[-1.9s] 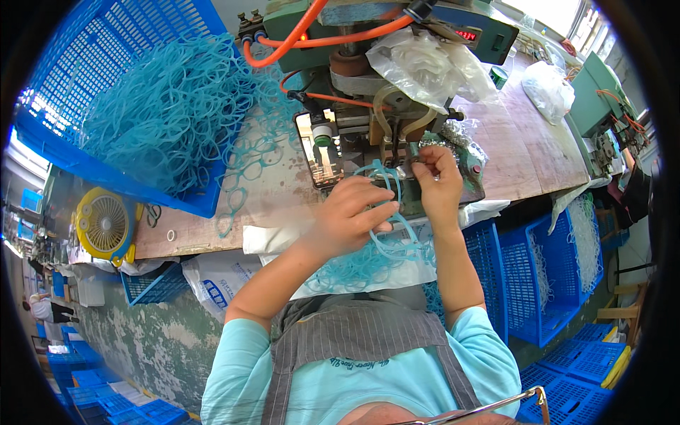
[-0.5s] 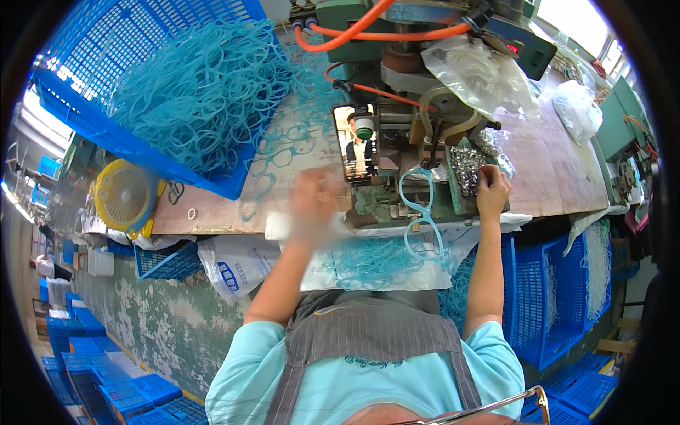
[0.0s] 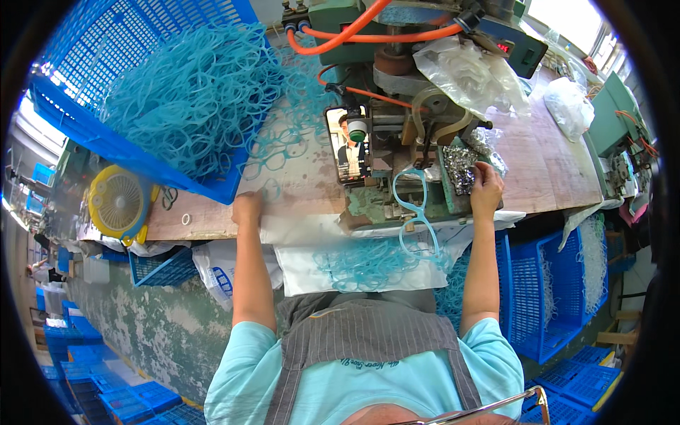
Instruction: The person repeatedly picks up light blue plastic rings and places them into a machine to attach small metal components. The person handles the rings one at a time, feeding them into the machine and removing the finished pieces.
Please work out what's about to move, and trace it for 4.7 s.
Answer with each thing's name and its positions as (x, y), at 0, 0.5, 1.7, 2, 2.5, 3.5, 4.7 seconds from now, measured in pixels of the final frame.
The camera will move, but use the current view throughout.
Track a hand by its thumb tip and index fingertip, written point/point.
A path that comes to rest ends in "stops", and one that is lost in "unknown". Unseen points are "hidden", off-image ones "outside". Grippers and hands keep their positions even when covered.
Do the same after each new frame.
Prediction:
large blue plastic crate: (152, 90) (152, 90) (152, 90) (152, 90) (145, 85) (150, 75) (150, 75)
light blue eyeglass frame: (261, 195) (342, 177) (422, 217) stops
left hand: (261, 190)/(254, 196) (334, 174)/(333, 166) (418, 234)/(430, 214) (364, 197)/(360, 162) (171, 105)/(154, 116) (283, 127)/(274, 118) (309, 113)/(310, 96)
right hand: (478, 167)/(477, 165) (464, 164)/(463, 159) (464, 172)/(468, 168) (469, 170)/(473, 168) stops

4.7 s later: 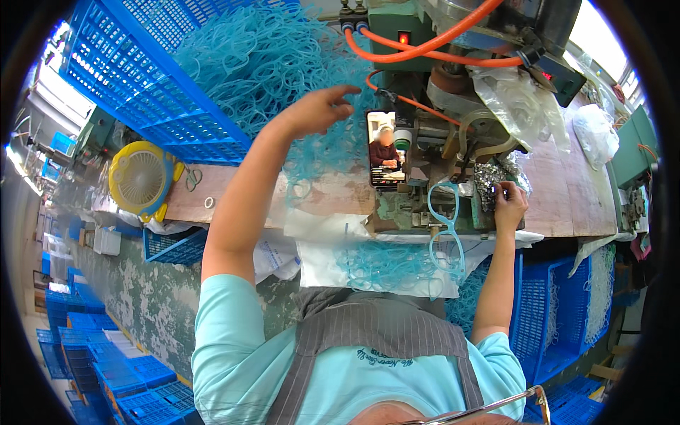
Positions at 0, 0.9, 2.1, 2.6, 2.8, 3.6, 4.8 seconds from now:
light blue eyeglass frame: hidden hidden (387, 151) (386, 122) (406, 165) (444, 222) (440, 224)
left hand: (349, 112)/(350, 95) (292, 153)/(288, 147) (395, 155)/(399, 148) (393, 134)/(402, 129) (401, 162)/(408, 152) (441, 240)/(454, 230) (345, 158)/(345, 152)
right hand: (498, 185)/(502, 186) (501, 185)/(502, 184) (464, 178)/(473, 166) (452, 177)/(473, 165) (449, 173)/(471, 162) (494, 185)/(498, 185) (482, 183)/(481, 177)

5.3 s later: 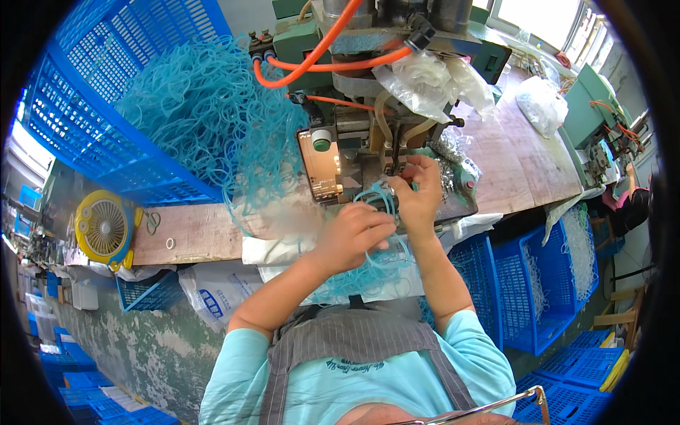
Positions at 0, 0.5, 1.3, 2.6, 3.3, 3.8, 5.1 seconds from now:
light blue eyeglass frame: (380, 218) (326, 157) (389, 227) (390, 226) hidden hidden hidden
light blue eyeglass frame: hidden hidden hidden (365, 209) (389, 219) stops
left hand: (387, 245)/(393, 228) (331, 165)/(337, 158) (388, 241)/(389, 223) (367, 227)/(375, 212) (390, 247)/(399, 231) (393, 243)/(399, 230) (234, 167)/(238, 168)
right hand: (391, 178)/(408, 161) (385, 176)/(406, 158) (442, 178)/(445, 176) (410, 182)/(412, 172) (400, 178)/(412, 161) (439, 182)/(443, 178) (424, 176)/(424, 171)

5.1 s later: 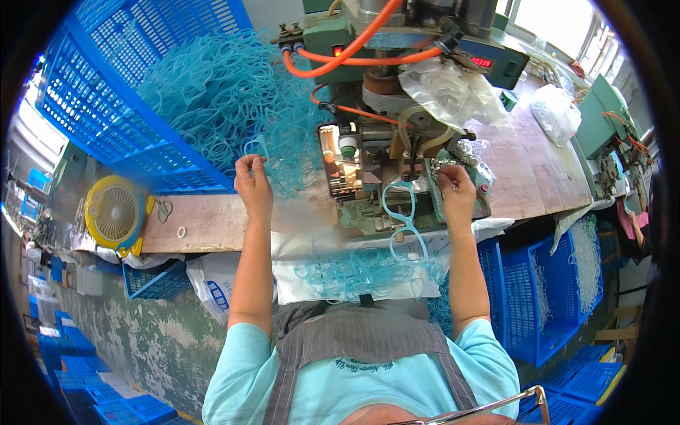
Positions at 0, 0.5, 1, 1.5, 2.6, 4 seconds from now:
light blue eyeglass frame: (256, 151) (311, 167) (340, 133) (406, 221) (409, 223) hidden
light blue eyeglass frame: hidden hidden hidden hidden (272, 190) (406, 219)
left hand: (253, 158)/(256, 160) (312, 173)/(310, 163) (342, 150)/(345, 134) (404, 235)/(416, 227) (273, 206)/(276, 191) (408, 241)/(416, 227)
right hand: (440, 177)/(441, 172) (410, 178)/(423, 165) (406, 175)/(426, 159) (463, 174)/(469, 168) (467, 181)/(468, 178) (445, 166)/(457, 156)

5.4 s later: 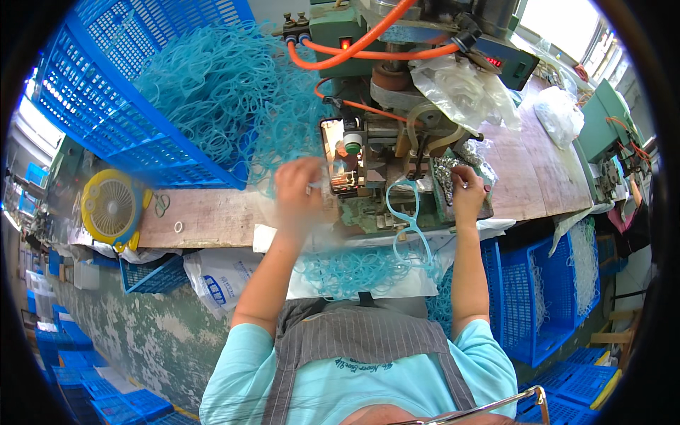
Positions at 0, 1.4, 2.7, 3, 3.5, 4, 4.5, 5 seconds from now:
light blue eyeglass frame: (317, 185) (352, 145) (406, 222) (406, 222) (406, 222) hidden hidden hidden
light blue eyeglass frame: hidden hidden hidden (281, 189) (376, 200) (400, 224) (347, 130) (351, 138)
left hand: (322, 178)/(321, 163) (360, 152)/(363, 140) (296, 212)/(283, 215) (283, 193)/(282, 198) (382, 211)/(388, 198) (411, 249)/(421, 233) (355, 145)/(358, 138) (358, 146)/(359, 137)
right hand: (453, 175)/(454, 170) (409, 174)/(434, 156) (472, 181)/(471, 179) (471, 183)/(471, 182) (433, 179)/(437, 171) (410, 173)/(432, 156) (407, 177)/(427, 157) (419, 179)/(428, 160)

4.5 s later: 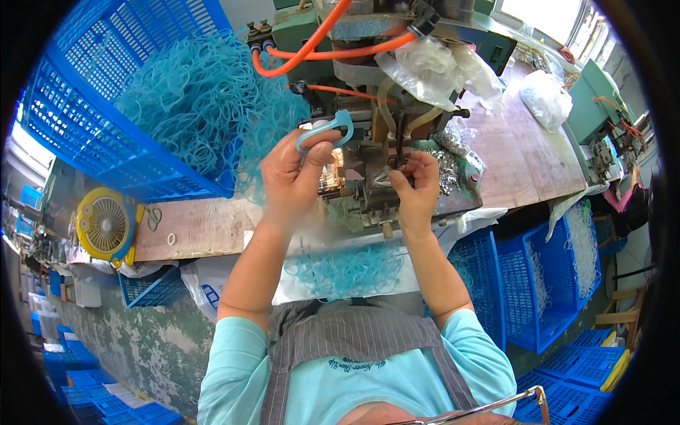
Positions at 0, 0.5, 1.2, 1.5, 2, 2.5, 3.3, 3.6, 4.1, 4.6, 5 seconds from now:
light blue eyeglass frame: (326, 131) (331, 139) (397, 224) (397, 216) (399, 224) (399, 224) (399, 224) hidden hidden hidden hidden
light blue eyeglass frame: hidden hidden hidden hidden hidden hidden (379, 206) (383, 225) (328, 131) (337, 134) (342, 146)
left hand: (327, 146)/(331, 139) (331, 148)/(333, 138) (400, 240)/(408, 227) (396, 236)/(402, 223) (281, 134)/(283, 128) (266, 161)/(269, 159) (389, 232)/(395, 214) (392, 253)/(400, 236) (327, 142)/(337, 131) (330, 141)/(339, 136) (333, 151)/(338, 142)
right hand: (388, 173)/(407, 152) (401, 174)/(409, 155) (415, 165)/(424, 147) (463, 178)/(467, 171) (444, 171)/(446, 170) (453, 169)/(453, 166) (399, 181)/(412, 165) (386, 173)/(406, 153) (394, 181)/(400, 170) (400, 186)/(404, 183) (415, 170)/(418, 164)

